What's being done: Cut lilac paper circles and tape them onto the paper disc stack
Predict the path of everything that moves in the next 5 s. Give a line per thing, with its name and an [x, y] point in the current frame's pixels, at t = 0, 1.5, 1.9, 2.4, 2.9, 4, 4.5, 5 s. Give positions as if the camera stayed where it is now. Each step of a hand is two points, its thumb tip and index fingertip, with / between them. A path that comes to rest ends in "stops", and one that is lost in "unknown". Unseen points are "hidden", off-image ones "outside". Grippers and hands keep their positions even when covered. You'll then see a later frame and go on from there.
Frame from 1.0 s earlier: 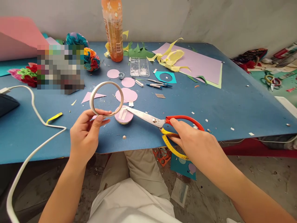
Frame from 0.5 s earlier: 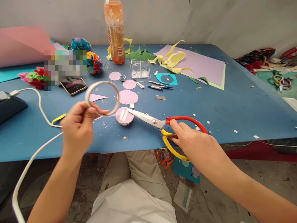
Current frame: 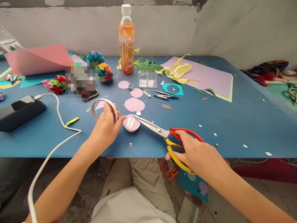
white double-sided tape roll: [104, 110] [140, 111] [142, 110] [141, 108] [143, 105] [143, 105] [147, 104] [146, 105]
red and yellow handled scissors: [168, 134] [181, 132] [181, 132] [186, 134] [181, 155] [171, 150] stops
left hand: [124, 116]/[118, 112] [142, 103]/[141, 111] [143, 104]/[142, 111] [144, 105]/[142, 111] [143, 105]/[141, 110] [141, 105]/[142, 110] stops
right hand: [166, 148]/[175, 133] [179, 141]/[187, 133] [178, 140]/[187, 133] [181, 141]/[192, 133] [190, 165]/[188, 152] [182, 158]/[180, 146] [186, 156]/[182, 145] unknown

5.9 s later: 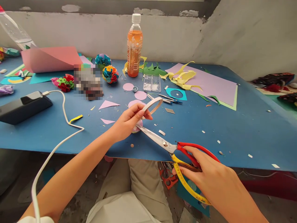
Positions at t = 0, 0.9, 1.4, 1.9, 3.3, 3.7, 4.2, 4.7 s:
white double-sided tape roll: [153, 107] [151, 105] [149, 103] [149, 103] [146, 105] [145, 103] [107, 104] [103, 110]
red and yellow handled scissors: [174, 149] [175, 147] [179, 148] [178, 143] [171, 136] [171, 136] [179, 134] [187, 129]
lilac-topped paper disc stack: [137, 126] [137, 126] [137, 126] [137, 126] [137, 126] [137, 126] [137, 126] [151, 119]
left hand: [146, 109]/[149, 115] [147, 115]/[150, 113] [146, 114]/[147, 113] [143, 115]/[146, 115] [140, 115]/[143, 116] [139, 114]/[141, 115] [115, 111]/[119, 107] [154, 128]/[152, 117]
right hand: [183, 159]/[182, 148] [183, 155]/[183, 144] [186, 159]/[187, 145] [177, 159]/[185, 141] [176, 146]/[178, 133] [174, 144]/[176, 134] [182, 143]/[184, 134] [190, 137]/[192, 130]

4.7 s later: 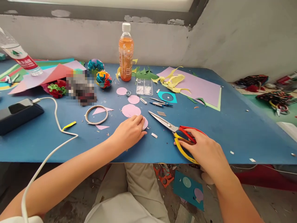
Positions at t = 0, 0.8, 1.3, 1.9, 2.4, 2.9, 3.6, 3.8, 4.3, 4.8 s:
lilac-topped paper disc stack: [143, 123] [143, 121] [140, 119] [140, 120] [141, 122] [141, 121] stops
left hand: [146, 131]/[145, 121] [141, 129]/[146, 124] [139, 120]/[138, 117] [135, 118]/[136, 115] [134, 121]/[137, 120] [134, 122]/[137, 122] [133, 118]/[134, 115] [133, 121]/[134, 119] stops
right hand: [180, 138]/[182, 131] [147, 115]/[147, 112] [144, 120]/[140, 112] [141, 119]/[138, 113] [140, 122]/[138, 115] [141, 121]/[140, 114] [141, 122]/[138, 110] [141, 121]/[137, 110] [141, 123]/[137, 111] [141, 124]/[137, 113]

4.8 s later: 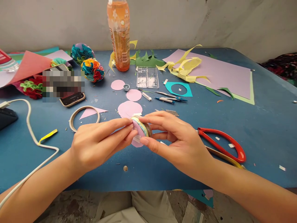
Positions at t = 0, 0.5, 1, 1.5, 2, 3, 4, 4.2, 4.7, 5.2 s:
left hand: [129, 133]/[130, 130] [127, 133]/[131, 130] [125, 133]/[134, 128] [127, 133]/[133, 131] [129, 133]/[131, 132] [128, 132]/[132, 130] [131, 136]/[134, 133] [131, 137]/[134, 133] [131, 136]/[135, 136] [129, 134]/[131, 137]
right hand: [142, 138]/[136, 120] [143, 138]/[136, 121] [142, 138]/[136, 120] [142, 140]/[135, 122] [142, 140]/[136, 123] [142, 143]/[137, 123] [139, 141]/[138, 125] [139, 141]/[138, 125] [140, 141]/[141, 125] [141, 141]/[137, 125]

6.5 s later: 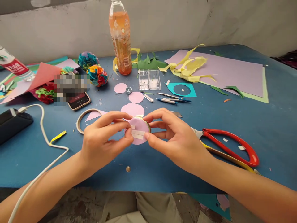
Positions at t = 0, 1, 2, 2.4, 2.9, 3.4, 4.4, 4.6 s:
left hand: [128, 128]/[132, 130] [134, 135]/[137, 133] [130, 136]/[134, 132] [130, 137]/[137, 134] [130, 138]/[135, 135] [133, 136]/[134, 135] [131, 136]/[135, 133] [130, 136]/[135, 135]
right hand: [144, 133]/[144, 123] [142, 130]/[136, 112] [144, 135]/[134, 114] [144, 135]/[134, 114] [143, 137]/[133, 116] [143, 136]/[134, 116] [144, 135]/[136, 114] [143, 136]/[136, 114]

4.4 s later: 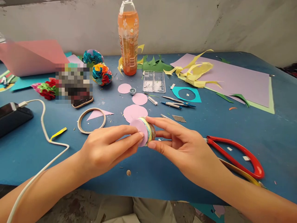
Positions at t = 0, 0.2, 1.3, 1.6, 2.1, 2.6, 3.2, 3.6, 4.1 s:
lilac-topped paper disc stack: [143, 131] [142, 130] [143, 130] [146, 122] [146, 126] [147, 124] [145, 123] [143, 129] [144, 129]
white tape backing strip: hidden hidden [140, 136] [111, 101] [118, 114] stops
left hand: [135, 141]/[140, 138] [134, 140]/[140, 139] [131, 127]/[133, 132] [107, 96]/[109, 102] [142, 136]/[147, 137] [137, 131]/[140, 132] [138, 132]/[143, 130] [137, 140]/[141, 137] [133, 140]/[139, 138]
right hand: [149, 140]/[141, 118] [148, 141]/[142, 118] [150, 138]/[147, 117] [154, 132]/[154, 110] [152, 136]/[151, 119] [153, 133]/[152, 117] [155, 130]/[154, 111] [151, 135]/[149, 117] [151, 136]/[149, 119]

